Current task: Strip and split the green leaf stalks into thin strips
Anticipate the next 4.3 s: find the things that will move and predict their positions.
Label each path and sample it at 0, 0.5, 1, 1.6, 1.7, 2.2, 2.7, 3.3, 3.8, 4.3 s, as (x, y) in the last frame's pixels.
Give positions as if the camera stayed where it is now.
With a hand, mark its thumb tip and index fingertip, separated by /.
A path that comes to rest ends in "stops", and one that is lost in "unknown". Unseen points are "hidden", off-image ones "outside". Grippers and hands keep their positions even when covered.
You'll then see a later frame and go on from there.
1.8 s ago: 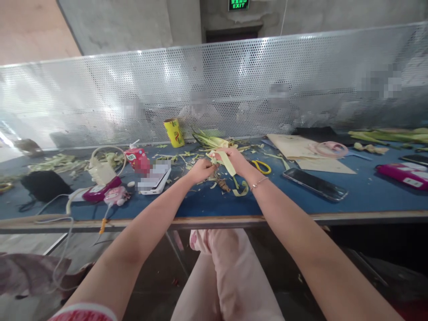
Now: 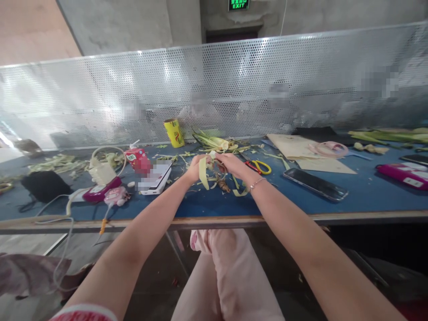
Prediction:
left hand: (214, 157)/(210, 167) (211, 153)/(216, 161) (213, 160)/(218, 169) (214, 159)/(217, 161) (215, 159)/(216, 162) (216, 156)/(219, 161) (208, 151)/(219, 159) (205, 148)/(222, 162) (213, 155)/(213, 159) (213, 159)/(209, 157)
right hand: (212, 152)/(216, 162) (209, 156)/(213, 159) (216, 145)/(218, 148) (231, 136)/(230, 136) (227, 140)/(227, 139) (217, 160)/(217, 158) (211, 161)/(213, 158) (209, 168)/(210, 161) (213, 156)/(214, 155) (214, 155)/(218, 158)

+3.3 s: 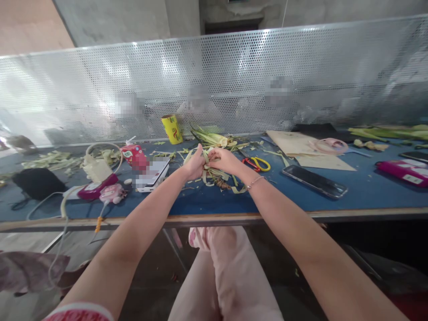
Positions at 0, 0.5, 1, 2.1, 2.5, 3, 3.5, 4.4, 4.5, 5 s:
pale green leaf stalk with split strips: (206, 158) (210, 153) (212, 152) (213, 152) (212, 152) (210, 155) (207, 152) (210, 151) stops
left hand: (203, 144)/(221, 159) (211, 152)/(212, 156) (211, 156)/(208, 154) (212, 151)/(210, 150) (214, 154)/(209, 151) (212, 152)/(208, 150) (207, 149)/(204, 148) (197, 144)/(195, 144) (193, 145)/(192, 144) (186, 144)/(185, 145)
right hand: (207, 165)/(208, 158) (211, 153)/(212, 152) (212, 152)/(216, 155) (213, 151)/(218, 154) (211, 152)/(216, 154) (210, 144)/(209, 152) (207, 147)/(207, 147) (216, 144)/(218, 148) (215, 143)/(217, 147) (217, 141)/(219, 145)

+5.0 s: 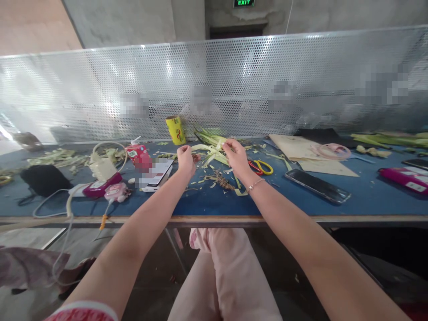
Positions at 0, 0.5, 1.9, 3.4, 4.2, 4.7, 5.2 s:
left hand: (190, 146)/(189, 146) (208, 155)/(206, 150) (206, 151)/(207, 151) (204, 143)/(201, 154) (193, 143)/(194, 149) (198, 141)/(194, 147) (200, 140)/(198, 146)
right hand: (221, 143)/(222, 147) (221, 142)/(223, 146) (220, 145)/(222, 149) (210, 152)/(212, 156) (208, 154)/(209, 157) (218, 148)/(219, 151) (220, 146)/(221, 150)

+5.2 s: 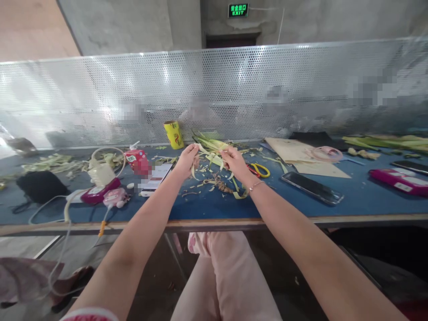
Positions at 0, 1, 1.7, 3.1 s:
left hand: (199, 145)/(197, 151) (208, 154)/(207, 161) (212, 154)/(209, 160) (202, 147)/(199, 157)
right hand: (218, 150)/(219, 154) (211, 157)/(215, 163) (215, 153)/(222, 161) (209, 156)/(209, 162)

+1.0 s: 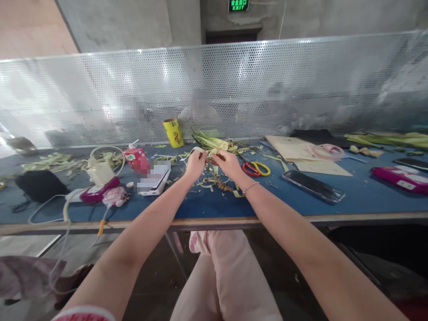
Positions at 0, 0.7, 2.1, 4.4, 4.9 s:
left hand: (208, 152)/(206, 159) (212, 152)/(209, 158) (202, 145)/(199, 155) (198, 148)/(195, 156) (198, 148)/(195, 156)

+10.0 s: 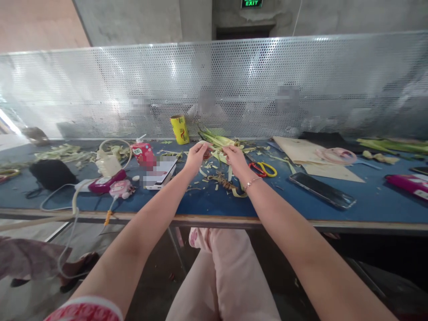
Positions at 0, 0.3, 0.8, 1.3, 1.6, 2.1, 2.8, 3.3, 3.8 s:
left hand: (209, 142)/(211, 147) (211, 141)/(212, 143) (216, 150)/(215, 150) (218, 154)/(215, 157) (220, 159)/(214, 162) (211, 150)/(206, 153) (216, 159)/(215, 159) (215, 155)/(212, 157) (210, 152)/(207, 154)
right hand: (221, 145)/(225, 153) (219, 150)/(223, 156) (218, 146)/(219, 146) (217, 151)/(218, 149) (219, 149)/(217, 147) (218, 158)/(211, 154) (215, 152)/(218, 158) (216, 149)/(216, 158) (214, 157)/(215, 162)

